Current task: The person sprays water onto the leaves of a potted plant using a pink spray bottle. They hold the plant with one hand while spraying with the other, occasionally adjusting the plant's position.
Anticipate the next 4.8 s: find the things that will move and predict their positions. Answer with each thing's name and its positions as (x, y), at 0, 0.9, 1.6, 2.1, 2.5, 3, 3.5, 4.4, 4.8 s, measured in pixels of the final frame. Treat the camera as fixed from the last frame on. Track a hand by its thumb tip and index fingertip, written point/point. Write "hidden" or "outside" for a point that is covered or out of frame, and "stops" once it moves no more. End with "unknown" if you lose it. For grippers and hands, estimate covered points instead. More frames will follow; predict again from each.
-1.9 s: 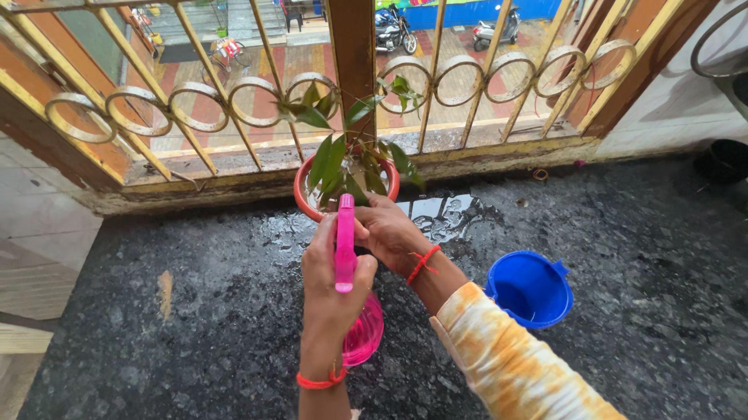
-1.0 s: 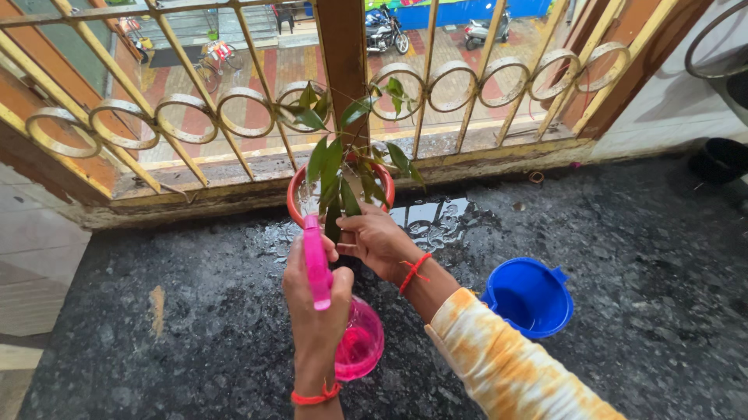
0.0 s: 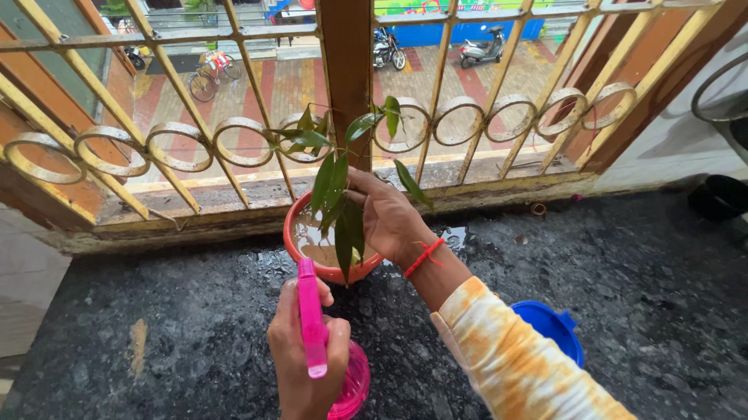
pink spray bottle: (330, 352) (321, 311) (330, 360) (334, 364) (315, 355) (354, 388) (367, 402) (344, 398) (359, 378)
left hand: (332, 319)/(324, 294) (333, 301)/(332, 280) (346, 337)/(340, 305) (345, 324)/(344, 302) (334, 303)/(335, 286) (365, 339)/(356, 311) (377, 355)/(367, 319) (368, 360)/(358, 329) (372, 338)/(366, 320)
right hand: (354, 170)/(335, 175) (333, 207)/(323, 205) (349, 239)/(356, 210) (346, 250)/(346, 210) (323, 283)/(318, 257) (352, 255)/(337, 249) (344, 276)/(331, 265) (351, 252)/(342, 239) (354, 245)/(338, 227)

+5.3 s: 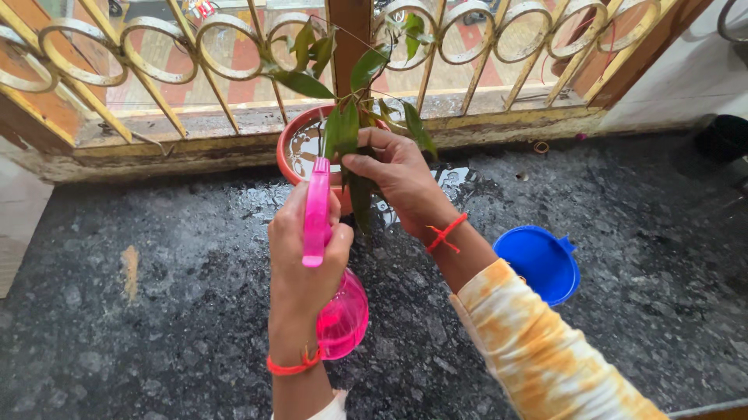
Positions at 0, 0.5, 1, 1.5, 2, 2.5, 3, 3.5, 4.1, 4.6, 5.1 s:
pink spray bottle: (327, 266) (319, 279) (313, 277) (331, 276) (330, 275) (348, 268) (356, 261) (359, 251) (349, 258) (365, 279) (362, 273)
left hand: (340, 223)/(336, 206) (332, 231)/(328, 217) (332, 242)/(333, 212) (351, 240)/(350, 206) (349, 236)/(341, 204) (361, 226)/(354, 200) (365, 217)/(359, 196) (371, 215)/(367, 194) (355, 220)/(353, 199) (377, 232)/(373, 208) (371, 226)/(367, 203)
right hand: (351, 159)/(343, 148) (354, 153)/(344, 140) (364, 176)/(355, 166) (373, 178)/(366, 137) (379, 154)/(362, 157) (368, 168)/(359, 161) (371, 158)/(368, 150) (368, 142)/(365, 134) (342, 138)/(340, 135) (346, 153)/(340, 144) (359, 155)/(351, 144)

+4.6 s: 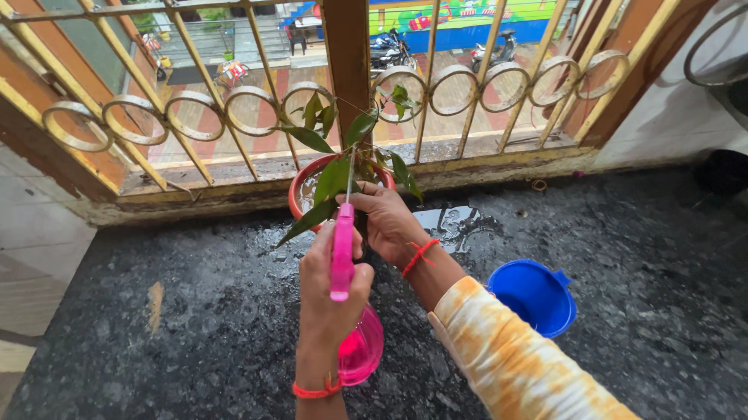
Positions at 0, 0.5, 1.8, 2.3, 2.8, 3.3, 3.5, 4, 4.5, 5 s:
pink spray bottle: (349, 302) (347, 297) (352, 282) (407, 272) (444, 285) (443, 301) (436, 305) (428, 320) (411, 305) (406, 296)
left hand: (361, 261)/(358, 240) (357, 256)/(353, 236) (398, 245)/(335, 211) (427, 322)/(389, 209) (332, 163)/(348, 162) (329, 138)/(349, 133) (325, 152)/(341, 149) (336, 159)/(343, 151) (312, 154)/(330, 143) (319, 149)/(333, 147)
right hand: (341, 195)/(337, 187) (353, 196)/(347, 186) (362, 306)/(338, 226) (381, 269)/(400, 227) (439, 259)/(453, 196) (430, 276)/(423, 238) (419, 278)/(411, 241) (406, 287)/(396, 257) (371, 262)/(369, 246) (366, 249)/(364, 246)

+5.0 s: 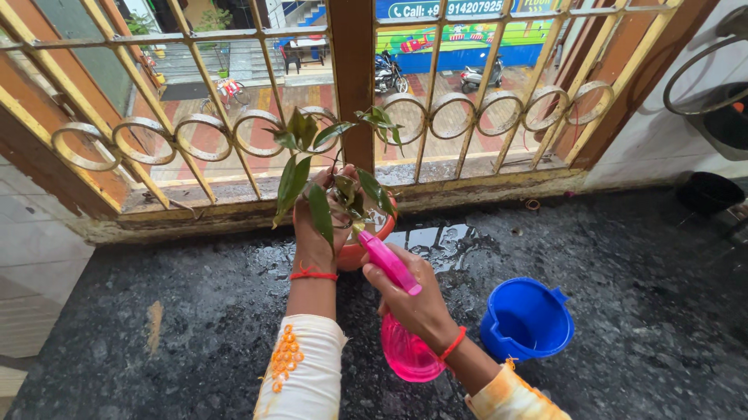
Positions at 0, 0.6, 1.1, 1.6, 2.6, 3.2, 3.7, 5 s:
pink spray bottle: (406, 313) (415, 303) (415, 310) (415, 309) (417, 330) (410, 334) (411, 335) (425, 338)
left hand: (320, 172)/(333, 169) (320, 174)/(338, 175) (310, 184)/(328, 174) (307, 196)/(322, 183) (328, 207)/(345, 197) (318, 202)/(343, 198) (332, 204)/(344, 196) (361, 229)/(367, 223)
right hand: (367, 267)/(365, 264) (391, 252)/(384, 258) (398, 263)/(388, 263) (395, 266)/(384, 265) (389, 283)/(384, 289) (384, 290)/(377, 290) (384, 289)/(377, 288) (402, 290)/(394, 289)

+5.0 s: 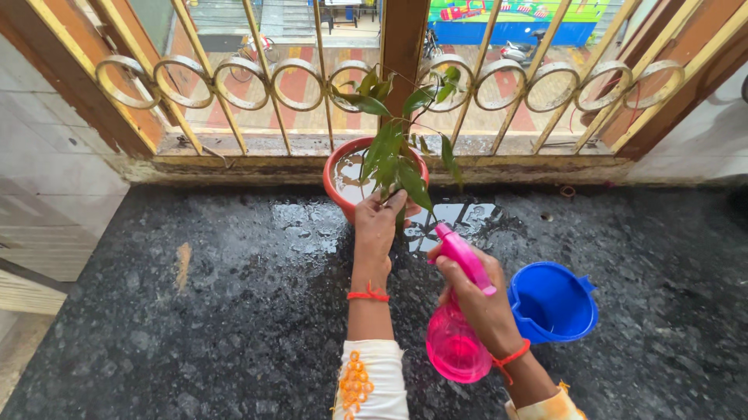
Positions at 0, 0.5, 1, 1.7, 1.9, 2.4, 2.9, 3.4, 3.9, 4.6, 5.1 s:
pink spray bottle: (459, 309) (456, 308) (447, 280) (448, 258) (447, 255) (450, 246) (455, 234) (456, 228) (470, 240) (479, 265) (480, 298)
left hand: (403, 193)/(408, 188) (401, 195)/(405, 188) (392, 176)/(399, 171) (394, 170)/(403, 162) (392, 170)/(400, 163) (401, 181)/(406, 173) (352, 190)/(353, 172) (377, 92)/(382, 106) (412, 68)/(422, 101) (427, 93)/(427, 98) (432, 121)/(427, 116)
right hand: (442, 259)/(432, 257) (435, 259)/(428, 264) (435, 244)/(425, 240) (438, 233)/(432, 234) (441, 234)/(433, 223) (443, 229)/(435, 222) (451, 211)/(443, 205) (442, 197)/(432, 197) (455, 190)/(443, 191) (469, 213)/(453, 213) (466, 248)/(451, 243)

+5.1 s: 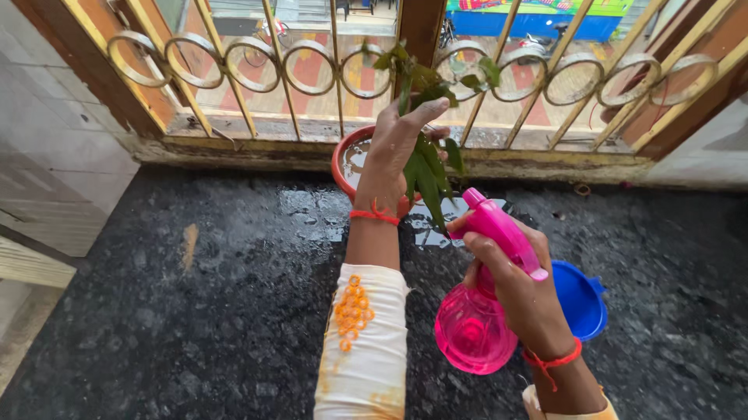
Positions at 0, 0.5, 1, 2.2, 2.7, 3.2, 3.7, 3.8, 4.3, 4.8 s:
pink spray bottle: (482, 289) (477, 311) (476, 318) (483, 330) (480, 318) (477, 315) (473, 319) (472, 319) (468, 321) (475, 328)
left hand: (441, 104)/(436, 99) (421, 131)/(420, 112) (406, 133)/(416, 120) (430, 146)/(417, 128) (418, 151)/(422, 124) (404, 149)/(408, 125) (407, 155)/(411, 126) (404, 155)/(410, 127) (405, 157)/(399, 118) (409, 173)/(390, 131)
right hand: (470, 238)/(455, 232) (459, 261)/(446, 254) (454, 273)/(440, 260) (466, 284)/(454, 271) (467, 268)/(454, 260) (459, 273)/(448, 260) (450, 274)/(440, 275) (452, 276)/(441, 272) (450, 281)/(439, 267) (463, 283)/(452, 267)

